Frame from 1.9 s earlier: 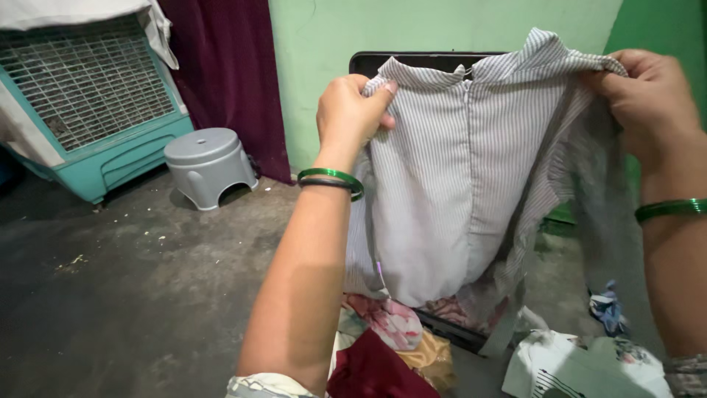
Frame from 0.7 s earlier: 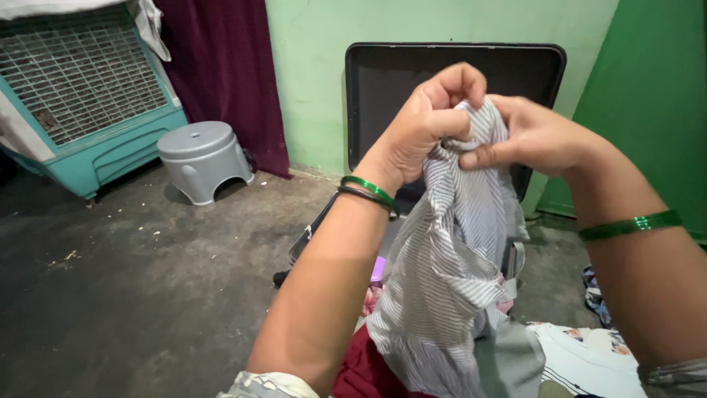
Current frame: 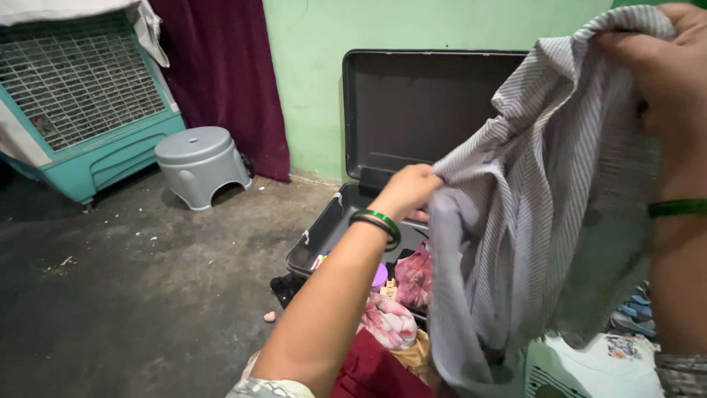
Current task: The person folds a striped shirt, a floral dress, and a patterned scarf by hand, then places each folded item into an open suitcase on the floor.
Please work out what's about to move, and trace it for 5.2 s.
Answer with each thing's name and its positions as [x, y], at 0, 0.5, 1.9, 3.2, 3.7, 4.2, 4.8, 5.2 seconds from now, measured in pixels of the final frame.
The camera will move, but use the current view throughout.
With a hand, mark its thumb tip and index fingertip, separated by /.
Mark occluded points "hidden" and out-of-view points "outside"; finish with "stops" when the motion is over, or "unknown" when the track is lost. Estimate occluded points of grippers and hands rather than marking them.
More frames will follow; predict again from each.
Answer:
grey and white striped shirt: [536, 210] [516, 192] [476, 209] [476, 206] [475, 206] [473, 203] [477, 234] [467, 223]
left hand: [441, 180]/[445, 180] [400, 72]/[388, 77] [403, 74]/[372, 104] [386, 74]/[377, 83] [393, 100]/[404, 67] [387, 106]/[408, 79] [491, 65]/[501, 100] [489, 103]/[454, 61]
right hand: [607, 33]/[605, 28] [641, 49]/[651, 44] [579, 83]/[558, 72] [565, 60]/[571, 60] [572, 68]/[559, 63] [573, 73]/[555, 66] [487, 122]/[478, 90] [510, 125]/[486, 66]

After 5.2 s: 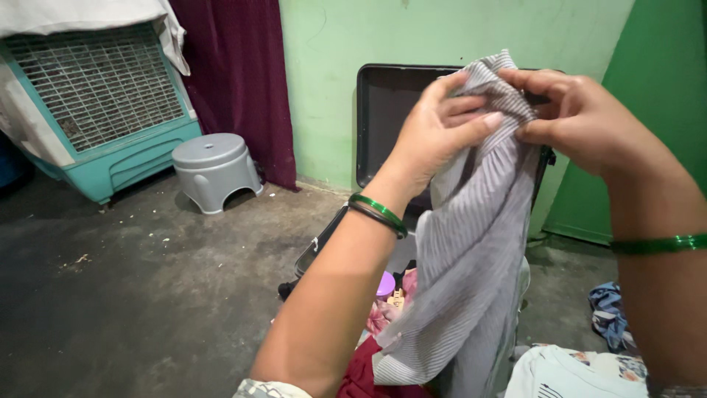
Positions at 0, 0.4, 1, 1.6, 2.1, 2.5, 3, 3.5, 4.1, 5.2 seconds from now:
grey and white striped shirt: [475, 232] [476, 226] [413, 193] [410, 203] [415, 203] [400, 189] [460, 189] [482, 214] [476, 218] [514, 211]
left hand: [499, 116]/[465, 74] [490, 130]/[488, 111] [423, 68]/[406, 48] [439, 82]/[433, 60] [401, 61]/[376, 48] [397, 63]/[372, 50] [432, 139]/[440, 117] [455, 106]/[483, 102] [458, 95]/[476, 92] [457, 168]/[485, 176]
right hand: [519, 137]/[496, 79] [510, 132]/[482, 73] [456, 173]/[457, 172] [453, 196]/[448, 202] [456, 161]/[460, 160] [469, 152]/[466, 147] [619, 65]/[591, 63] [554, 96]/[544, 91] [495, 132]/[479, 134] [580, 61]/[552, 74]

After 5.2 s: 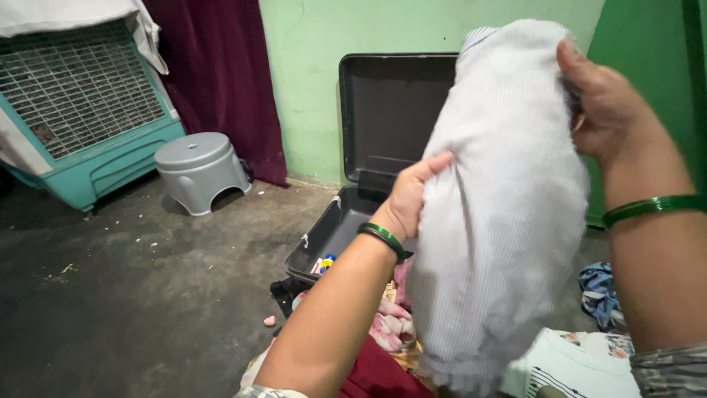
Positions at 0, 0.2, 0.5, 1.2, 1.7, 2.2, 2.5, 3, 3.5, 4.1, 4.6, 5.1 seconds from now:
grey and white striped shirt: [503, 199] [467, 206] [450, 225] [458, 180] [467, 193] [479, 219] [501, 208] [526, 229] [472, 221] [440, 138] [487, 138] [469, 141]
left hand: [445, 158]/[473, 165] [407, 122]/[442, 123] [419, 130]/[435, 133] [415, 120]/[382, 48] [412, 122]/[397, 53] [438, 131]/[434, 75] [465, 183]/[455, 160] [478, 209]/[492, 187] [435, 163]/[442, 161] [445, 163]/[449, 149] [409, 134]/[420, 151] [432, 156]/[456, 155]
right hand: [564, 45]/[536, 59] [562, 72]/[491, 104] [486, 135]/[469, 132] [501, 118]/[505, 69] [498, 111]/[498, 72] [454, 136]/[484, 103] [490, 102]/[531, 100] [507, 94]/[511, 105] [520, 73]/[518, 97] [493, 138]/[437, 137] [538, 139]/[500, 132] [520, 145]/[510, 142]

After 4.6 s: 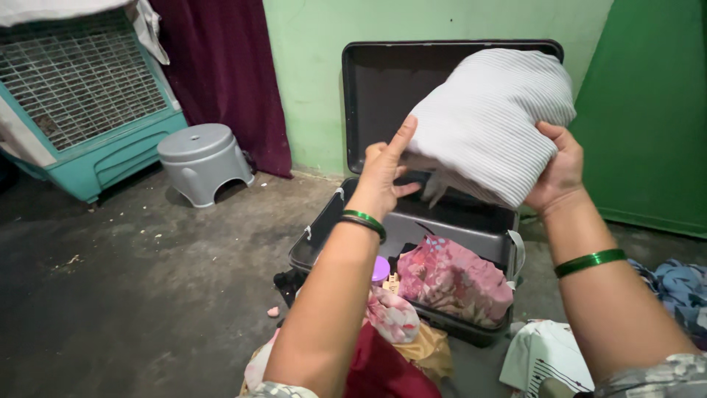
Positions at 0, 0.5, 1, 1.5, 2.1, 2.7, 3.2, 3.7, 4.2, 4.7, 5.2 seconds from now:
grey and white striped shirt: [492, 124] [473, 129] [474, 128] [426, 129] [461, 137] [506, 140] [493, 187] [464, 205] [455, 217] [466, 221] [480, 216]
left hand: [412, 121]/[424, 139] [436, 143]/[460, 142] [432, 133]/[452, 131] [430, 142]/[416, 129] [417, 133]/[438, 124] [420, 159]/[429, 167] [451, 224]/[440, 219] [461, 254]/[441, 231] [457, 271]/[450, 254] [459, 280]/[451, 273] [463, 281]/[452, 256]
right hand: [544, 124]/[505, 118] [526, 131]/[515, 129] [555, 104]/[475, 115] [527, 126]/[461, 125] [496, 148]/[478, 136] [528, 148]/[529, 137] [502, 212]/[514, 196] [462, 234]/[467, 222] [455, 237]/[477, 219] [449, 276]/[452, 242] [451, 259]/[456, 253]

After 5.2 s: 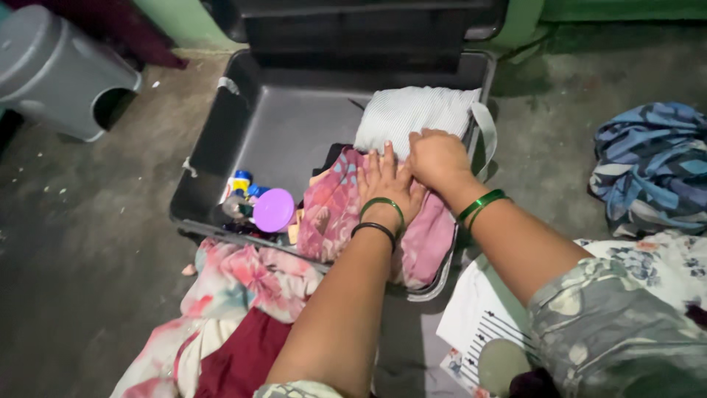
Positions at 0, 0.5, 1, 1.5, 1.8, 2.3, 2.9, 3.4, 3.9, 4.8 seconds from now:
grey and white striped shirt: [418, 116] [402, 179] stops
white floral dress: [652, 265] [652, 265] [652, 265] [627, 311] [598, 329] outside hidden outside [220, 308] outside
left hand: [422, 188]/[409, 153] [418, 211]/[397, 173] [440, 195]/[419, 166] [478, 168]/[465, 145] [515, 162]/[500, 145] [517, 89]/[503, 65] [620, 7]/outside outside unknown
right hand: [410, 156]/[417, 145] [422, 169]/[422, 158] [602, 246]/[638, 239] [614, 246]/[610, 260] [601, 275]/[599, 281] outside unknown

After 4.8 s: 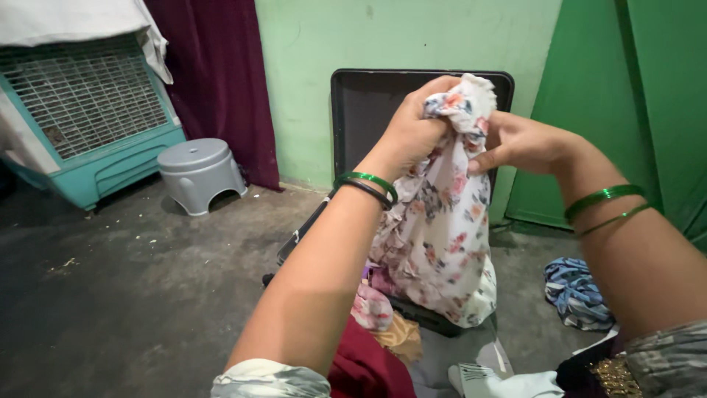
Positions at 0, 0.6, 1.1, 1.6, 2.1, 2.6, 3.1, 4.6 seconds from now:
white floral dress: [442, 216] [457, 214] [456, 214] [480, 165] [488, 146] [433, 204] [433, 219] [424, 149]
left hand: [446, 129]/[468, 95] [433, 188]/[417, 164] [376, 152]/[374, 131] [429, 137]/[432, 126] [391, 105]/[370, 82] [380, 90]/[384, 90] [384, 100]/[381, 78] [341, 40]/[336, 33]
right hand: [472, 168]/[449, 135] [532, 137]/[514, 107] [561, 152]/[552, 127] [543, 116]/[543, 104] [570, 120]/[564, 117] [511, 145]/[512, 122] [486, 179]/[481, 160] [569, 46]/[541, 37]

